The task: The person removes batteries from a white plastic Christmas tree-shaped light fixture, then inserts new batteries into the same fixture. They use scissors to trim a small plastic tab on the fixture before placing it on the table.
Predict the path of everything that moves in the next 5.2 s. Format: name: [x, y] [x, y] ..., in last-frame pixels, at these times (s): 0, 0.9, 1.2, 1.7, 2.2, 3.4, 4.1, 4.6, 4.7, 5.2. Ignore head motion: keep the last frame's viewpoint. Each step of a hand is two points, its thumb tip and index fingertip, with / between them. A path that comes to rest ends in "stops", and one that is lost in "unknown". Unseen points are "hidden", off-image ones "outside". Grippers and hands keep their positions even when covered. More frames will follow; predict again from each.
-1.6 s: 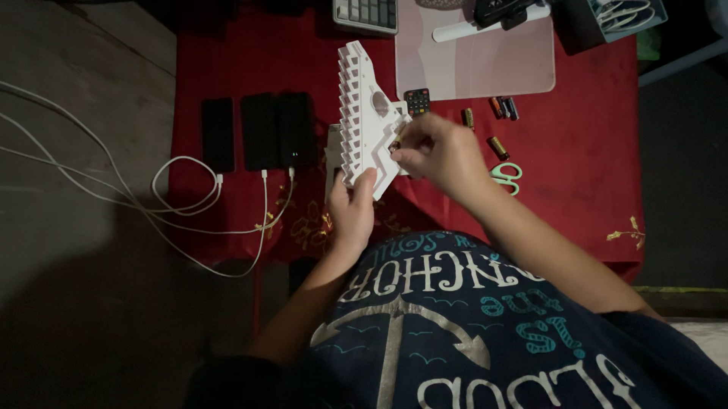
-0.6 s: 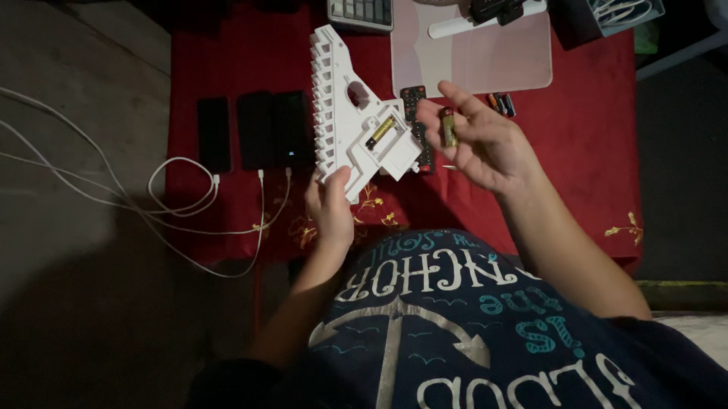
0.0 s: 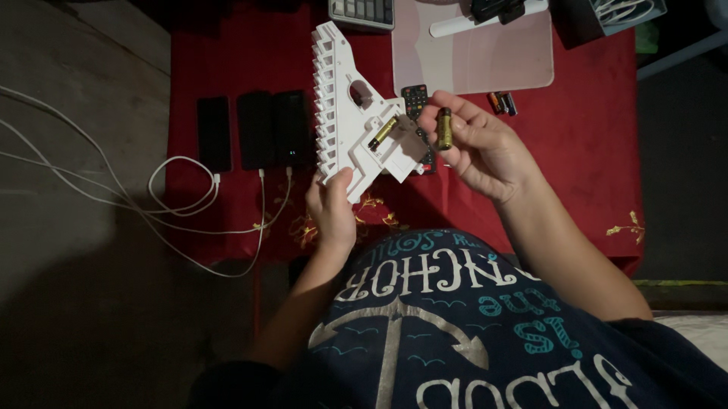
white plastic tree-shaped light fixture: [351, 116] [353, 121] [349, 119] [350, 126] [346, 122] [397, 128] [397, 127] [376, 134] [376, 134] [382, 124]
gold AA battery: [383, 132] [385, 134] [382, 132] [379, 140] [376, 137] [422, 149] [427, 149] hidden hidden hidden
gold AA battery: [444, 128] [393, 143] [390, 144] [384, 151] [384, 146] [425, 162] [428, 163] [403, 162] [403, 162] hidden
left hand: [342, 173]/[349, 159] [346, 175]/[350, 161] [341, 175]/[346, 163] [338, 177]/[346, 162] [335, 171]/[342, 156] [372, 159]/[380, 150] [375, 160]/[384, 147] [362, 184]/[366, 166] [365, 185]/[367, 163] [372, 176]/[370, 150]
right hand: [455, 118]/[435, 97] [401, 140]/[411, 126] [407, 137]/[409, 132] [400, 150]/[398, 138] [430, 161]/[419, 117] [443, 170]/[440, 163] [444, 174]/[444, 162] [422, 172]/[426, 159] [422, 167]/[426, 155] [422, 144]/[430, 109]

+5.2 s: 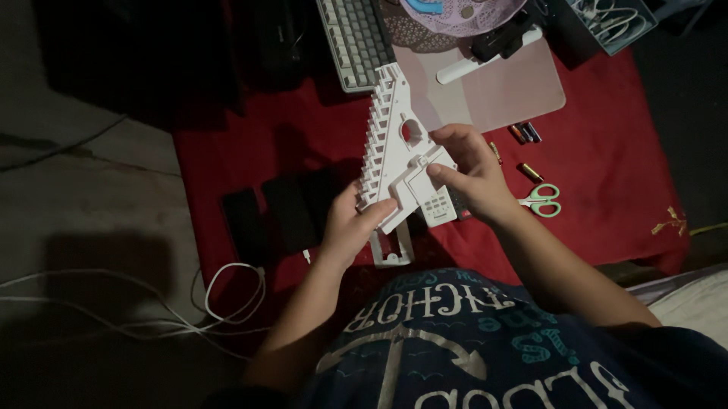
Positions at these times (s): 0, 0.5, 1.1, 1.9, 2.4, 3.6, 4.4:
white plastic tree-shaped light fixture: [395, 155] [388, 156] [409, 154] [410, 162] [397, 148] [367, 166] [373, 181]
left hand: [390, 203]/[387, 179] [385, 203]/[379, 181] [371, 180]/[362, 166] [371, 180]/[363, 168] [375, 177]/[361, 162] [370, 208]/[376, 185] [363, 216]/[374, 197]
right hand: [434, 169]/[438, 137] [416, 169]/[419, 141] [440, 171]/[408, 169] [431, 201]/[405, 161] [409, 193]/[402, 140] [400, 199]/[392, 156] [410, 220]/[396, 181]

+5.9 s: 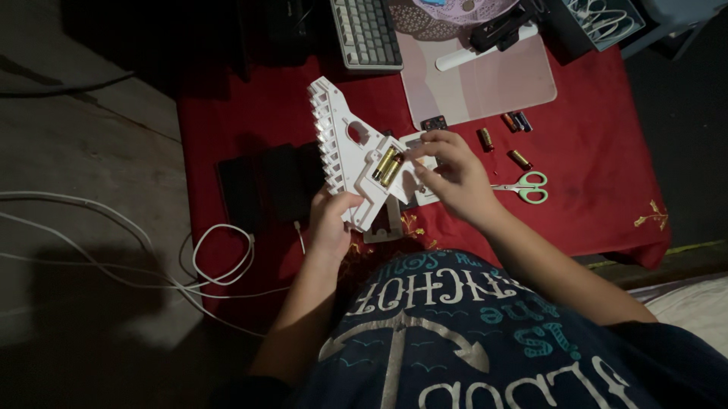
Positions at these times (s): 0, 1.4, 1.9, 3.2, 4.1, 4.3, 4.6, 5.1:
white plastic tree-shaped light fixture: [355, 157] [384, 161] [400, 145] [360, 145] [389, 142] [396, 147] [394, 152] [395, 155]
gold AA battery: [384, 162] hidden hidden [416, 142] hidden hidden hidden hidden
gold AA battery: [392, 170] hidden hidden [396, 162] [428, 159] stops
left hand: [354, 199]/[359, 175] [376, 197]/[381, 184] [390, 175]/[398, 167] [353, 178]/[363, 167] [393, 186]/[394, 168] [399, 186]/[400, 171] [399, 189]/[400, 175] [404, 190]/[403, 176]
right hand: [422, 174]/[417, 160] [405, 194]/[410, 137] [419, 178]/[439, 119] [448, 129]/[426, 130] [431, 176]/[440, 139] [431, 182]/[442, 152] [430, 180]/[439, 158] [436, 178]/[437, 157]

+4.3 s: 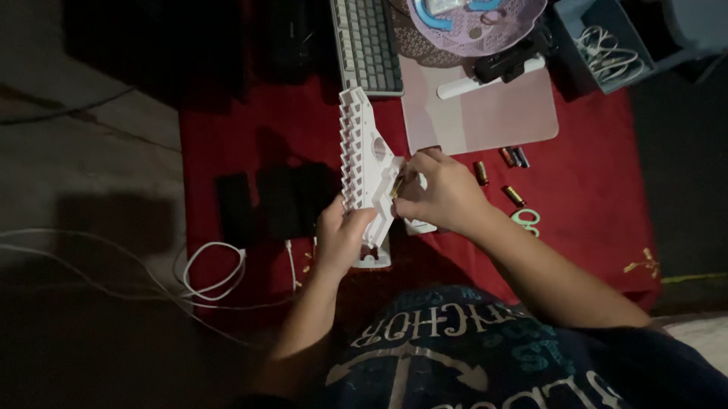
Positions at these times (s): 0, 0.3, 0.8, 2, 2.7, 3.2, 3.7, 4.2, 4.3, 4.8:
white plastic tree-shaped light fixture: [370, 170] [368, 175] [369, 178] [388, 185] [372, 177] [373, 175] [371, 174] [373, 172] [368, 173] [381, 132]
gold AA battery: [397, 186] [396, 190] [397, 188] hidden hidden hidden [476, 189] stops
left hand: [369, 209]/[373, 194] [370, 211]/[373, 197] [375, 213]/[376, 198] [379, 215]/[385, 205] [357, 209]/[367, 192] [358, 208]/[370, 192] [352, 206]/[365, 192] [354, 207]/[367, 186] [352, 205]/[362, 184] [365, 170]/[374, 148]
right hand: [399, 207]/[411, 179] [399, 205]/[410, 184] [404, 203]/[407, 183] [448, 183]/[446, 184] [462, 202]/[464, 193] [458, 205]/[448, 191] [481, 190]/[482, 177] [440, 223]/[444, 173] [455, 198]/[461, 178] [489, 217]/[497, 207]

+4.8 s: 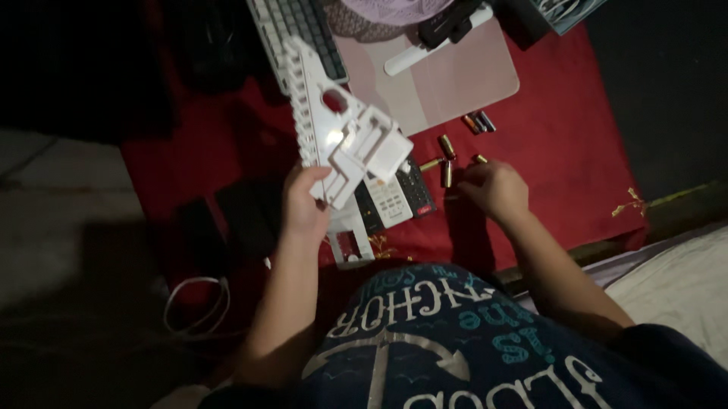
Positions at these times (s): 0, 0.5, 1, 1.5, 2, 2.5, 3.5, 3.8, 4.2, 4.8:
white plastic tree-shaped light fixture: [330, 126] [386, 98] [372, 111] [374, 113] [371, 117] [369, 122] [363, 133] [359, 134] [348, 136] [363, 144]
tiny screw: hidden hidden hidden [454, 148] [410, 126] hidden hidden hidden hidden hidden
left hand: [322, 169]/[327, 144] [356, 140]/[373, 117] [347, 151]/[364, 127] [348, 153]/[367, 132] [356, 162]/[366, 140] [358, 166]/[369, 143] [360, 169]/[365, 155] [357, 170]/[362, 156] [348, 172]/[351, 156] [381, 172]/[372, 158]
right hand: [463, 186]/[470, 174] [468, 196]/[470, 187] [476, 198]/[479, 193] [459, 153]/[455, 144] [416, 132]/[413, 123] [399, 132]/[400, 123] [393, 137]/[389, 126] [409, 117]/[409, 115] [436, 130]/[432, 139] [403, 149]/[404, 151]

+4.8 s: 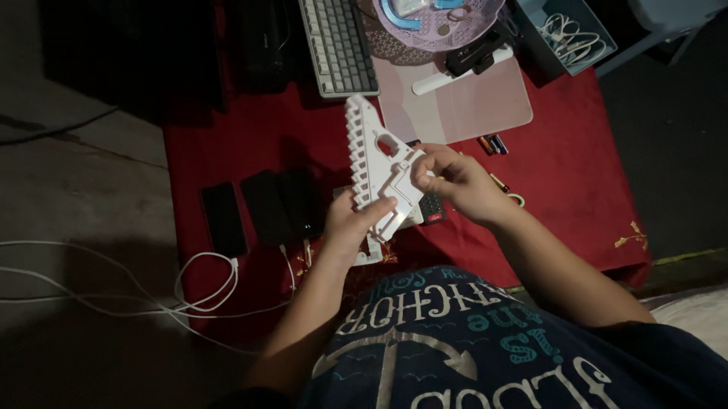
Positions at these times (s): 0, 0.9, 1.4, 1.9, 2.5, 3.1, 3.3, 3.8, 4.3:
tiny screw: hidden [412, 174] [406, 180] [403, 182] [396, 182] hidden hidden hidden hidden
right hand: [417, 181]/[417, 184] [417, 175]/[418, 171] [411, 183]/[414, 176] [406, 185]/[410, 172] [398, 185]/[403, 170] stops

